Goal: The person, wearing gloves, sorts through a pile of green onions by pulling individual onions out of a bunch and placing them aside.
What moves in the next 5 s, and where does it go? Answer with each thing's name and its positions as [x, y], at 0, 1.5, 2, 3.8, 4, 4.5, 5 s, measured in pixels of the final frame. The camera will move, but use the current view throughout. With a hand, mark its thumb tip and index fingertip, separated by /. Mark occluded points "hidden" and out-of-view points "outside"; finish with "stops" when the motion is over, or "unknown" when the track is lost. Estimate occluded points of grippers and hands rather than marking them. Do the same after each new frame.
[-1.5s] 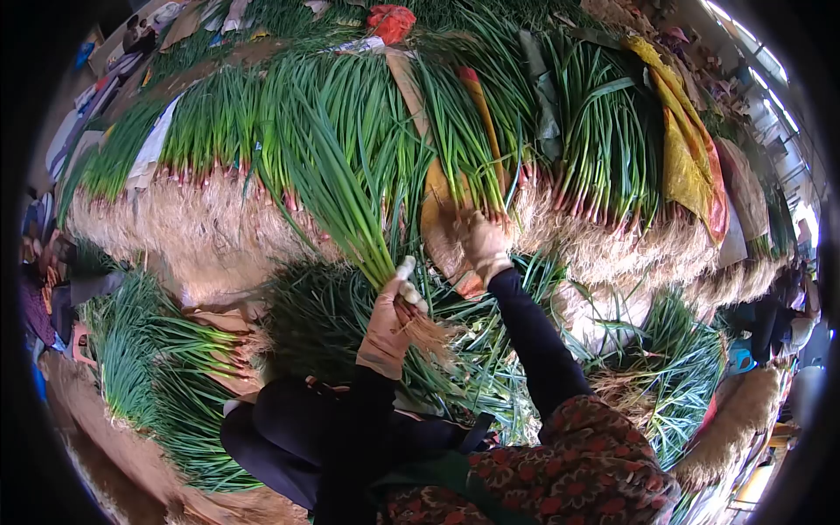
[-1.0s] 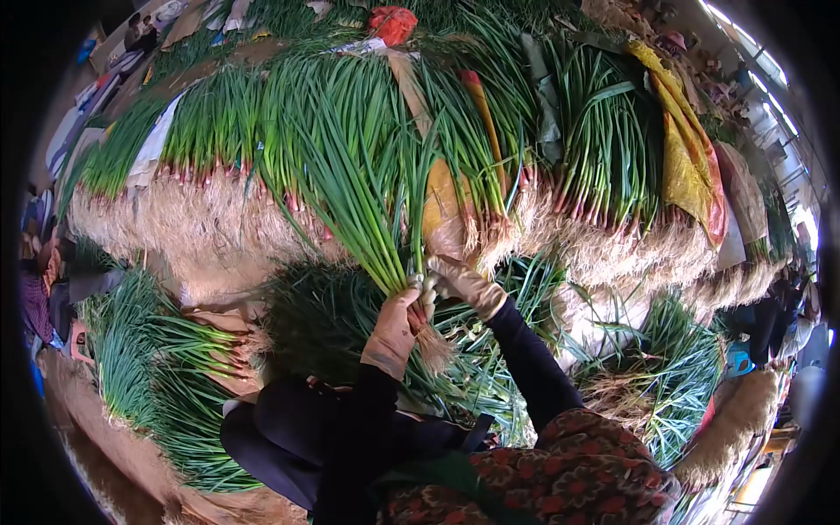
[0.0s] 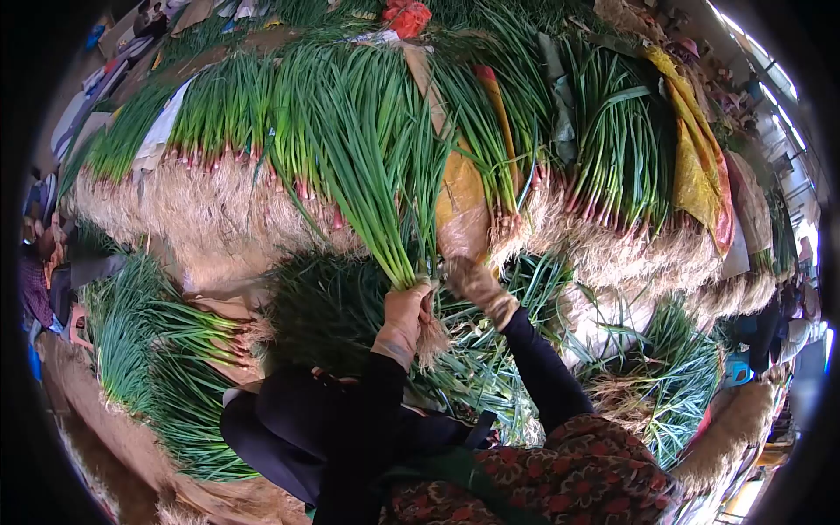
bunch of green onions: [379, 230] [384, 231] [382, 232] [399, 232] [393, 233] [391, 247] [392, 245]
left hand: [428, 279]/[429, 280] [421, 278]/[429, 277] [428, 283]/[435, 288] [443, 281]/[449, 277] [444, 282]/[452, 279] [444, 295]/[448, 298] [441, 294]/[443, 296]
right hand: [442, 276]/[439, 275] [452, 301]/[439, 292] [424, 249]/[423, 246] [660, 391]/[666, 394] [627, 361]/[632, 357] [453, 260]/[445, 259] [466, 256]/[466, 259]

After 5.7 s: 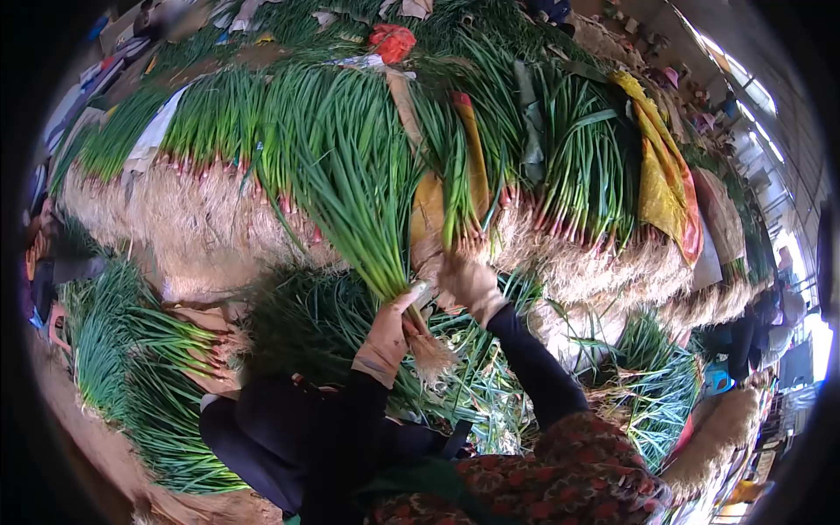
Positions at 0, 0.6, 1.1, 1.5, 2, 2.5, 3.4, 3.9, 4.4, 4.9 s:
single green onion: hidden hidden hidden [451, 211] [403, 229] hidden hidden hidden hidden hidden
left hand: [412, 291]/[423, 293] [411, 298]/[419, 297] [400, 282]/[408, 272] [408, 290]/[421, 289] [406, 296]/[410, 295] [404, 289]/[411, 286] [395, 279]/[402, 297] [405, 285]/[419, 289] [405, 285]/[413, 295] [394, 285]/[404, 286]
right hand: [444, 266]/[451, 262] [429, 260]/[427, 266] [422, 325]/[419, 322] [443, 287]/[453, 284] [422, 273]/[415, 283] [438, 264]/[443, 272] [430, 291]/[436, 284] [433, 305]/[428, 310] [408, 262]/[410, 260] [430, 255]/[433, 248]

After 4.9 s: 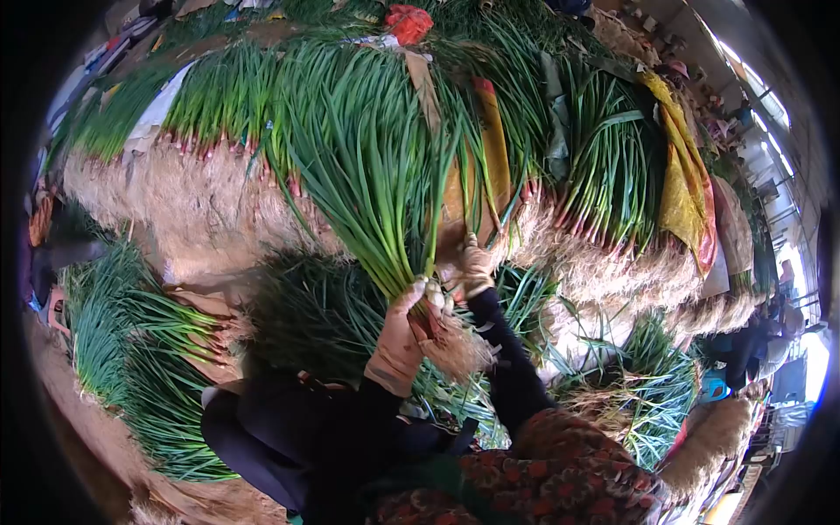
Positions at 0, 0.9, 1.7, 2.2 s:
single green onion: [465, 181] [434, 209] hidden hidden
single green onion: [484, 172] [484, 172] [442, 209] [430, 220]
right hand: [447, 246]/[450, 240] [444, 252]/[436, 256] [457, 303]/[457, 296] [426, 273]/[426, 273]

